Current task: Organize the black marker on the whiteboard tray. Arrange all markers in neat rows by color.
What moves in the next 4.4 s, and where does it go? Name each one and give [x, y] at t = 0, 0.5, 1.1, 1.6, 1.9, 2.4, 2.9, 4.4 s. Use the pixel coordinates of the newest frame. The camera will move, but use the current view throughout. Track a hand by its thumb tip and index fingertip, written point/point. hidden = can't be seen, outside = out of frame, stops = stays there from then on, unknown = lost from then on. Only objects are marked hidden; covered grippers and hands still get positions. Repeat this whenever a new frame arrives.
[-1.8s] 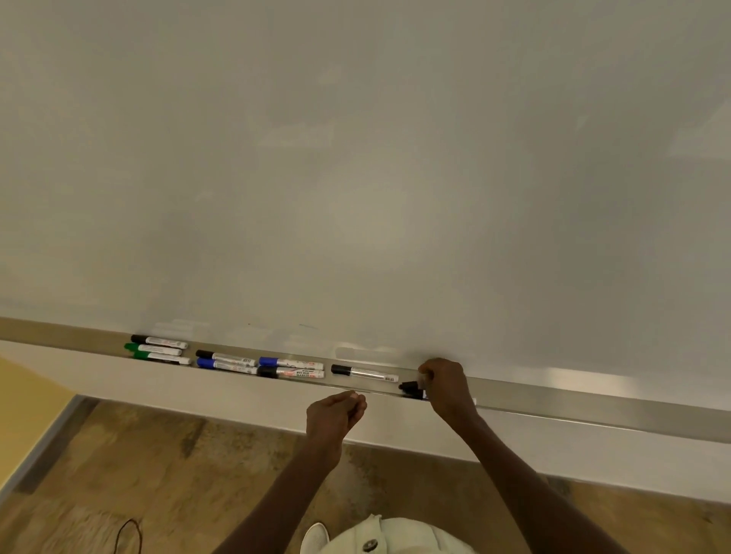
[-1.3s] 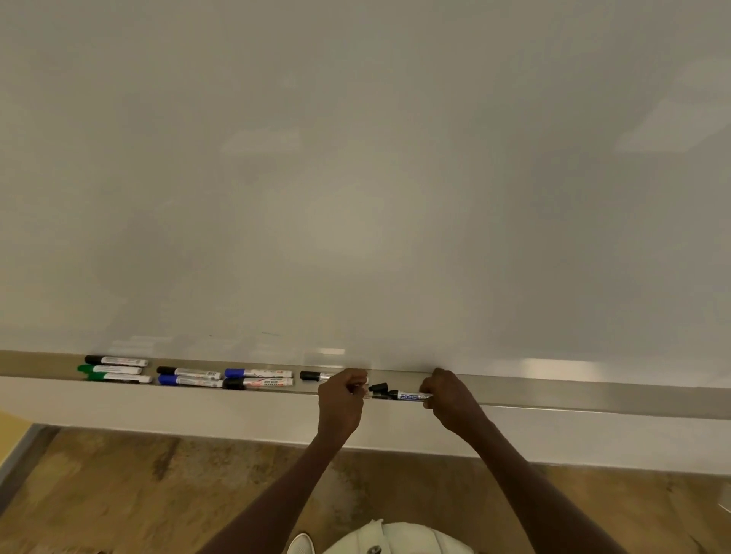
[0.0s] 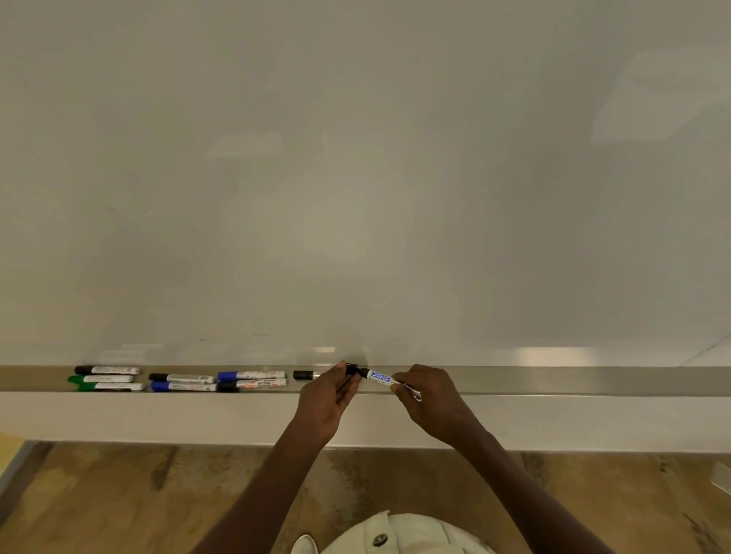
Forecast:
black marker with blue lettering: [388, 382] [379, 389] [363, 389] [328, 386] [317, 384] stops
black-capped white marker: [251, 385] [251, 385] [251, 385] [251, 385] [251, 385] [249, 385] [252, 385] [256, 368]
blue-capped white marker: [251, 375] [251, 375] [251, 375] [251, 375] [251, 375] [251, 375] [250, 374] [194, 367]
blue-capped white marker: [183, 386] [183, 386] [183, 386] [183, 386] [183, 386] [187, 385] [190, 387] [196, 378]
black marker cap: [352, 369] [355, 375] [346, 382] [306, 387] [297, 385] hidden hidden hidden
left hand: [346, 367]/[351, 368] [347, 369]/[349, 371] [337, 374]/[342, 373] [260, 395]/[260, 391] [203, 390]/[205, 383] [163, 390]/[164, 374] [159, 390]/[164, 381] [158, 369]/[161, 362]
right hand: [394, 381]/[398, 394] [387, 398]/[384, 387] [361, 388]/[365, 409] [352, 389]/[345, 381] [339, 387]/[334, 380] [259, 382]/[258, 370] [260, 391]/[260, 377] [263, 374]/[262, 367]

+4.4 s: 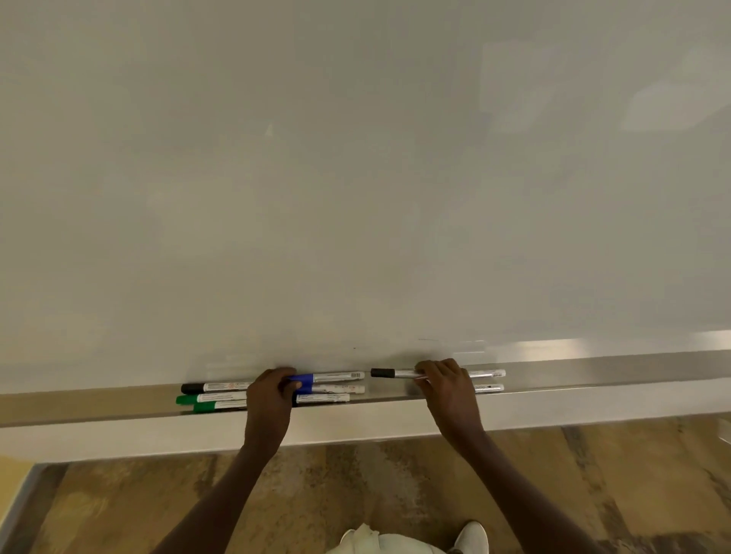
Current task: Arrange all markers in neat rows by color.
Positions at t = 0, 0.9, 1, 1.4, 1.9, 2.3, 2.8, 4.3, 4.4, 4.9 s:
black marker with blue lettering: [471, 390] [465, 390] [463, 390] [411, 392] stops
black-capped silver-white marker: [473, 375] [467, 379] [464, 379] [409, 382] stops
black-capped white marker: [405, 374] [453, 371] [453, 371] [408, 374] stops
blue-capped white marker: [328, 388] [329, 388] [328, 388] [340, 386] stops
black-capped white marker: [314, 399] [315, 398] [316, 399] [340, 396] [347, 396] stops
black-capped white marker: [217, 386] [217, 386] [217, 386] [217, 386] [217, 386] [226, 384] [224, 385] [234, 383] [237, 386] [251, 402]
green-capped white marker: [212, 397] [212, 397] [212, 397] [212, 397] [212, 397] [221, 395] [226, 395] [233, 389] [240, 397] [251, 382]
green-capped white marker: [227, 404] [227, 404] [227, 404] [227, 404] [227, 404] [237, 402] [231, 404] [236, 400] [243, 406] [251, 390]
black marker cap: hidden [442, 391] [442, 391] [389, 395] stops
left hand: [294, 382]/[295, 375] [286, 383]/[289, 384] [282, 385]/[290, 384] [299, 386]/[307, 379] [275, 386]/[282, 378] [195, 405]/[200, 386] [179, 408]/[189, 398] [179, 404]/[191, 393] [184, 407]/[197, 399] [200, 399]/[211, 386]
right hand: [420, 381]/[418, 372] [493, 371]/[498, 369] [488, 378]/[488, 372] [434, 388]/[435, 370] [425, 384]/[424, 363] [307, 394]/[297, 394] [257, 411]/[253, 381] [244, 407]/[254, 387] [257, 407]/[272, 386] [262, 400]/[275, 375]

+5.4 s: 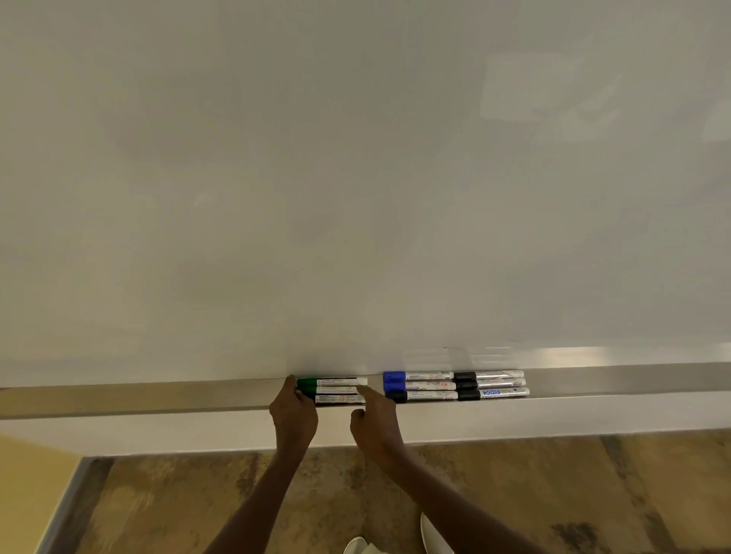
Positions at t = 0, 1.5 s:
black-capped white marker: [331, 399] [348, 398]
green-capped white marker: [331, 383] [347, 381]
green-capped white marker: [331, 391] [348, 389]
left hand: [295, 394]/[304, 386] [310, 395]/[312, 379]
right hand: [360, 412]/[356, 387] [517, 397]/[520, 369]

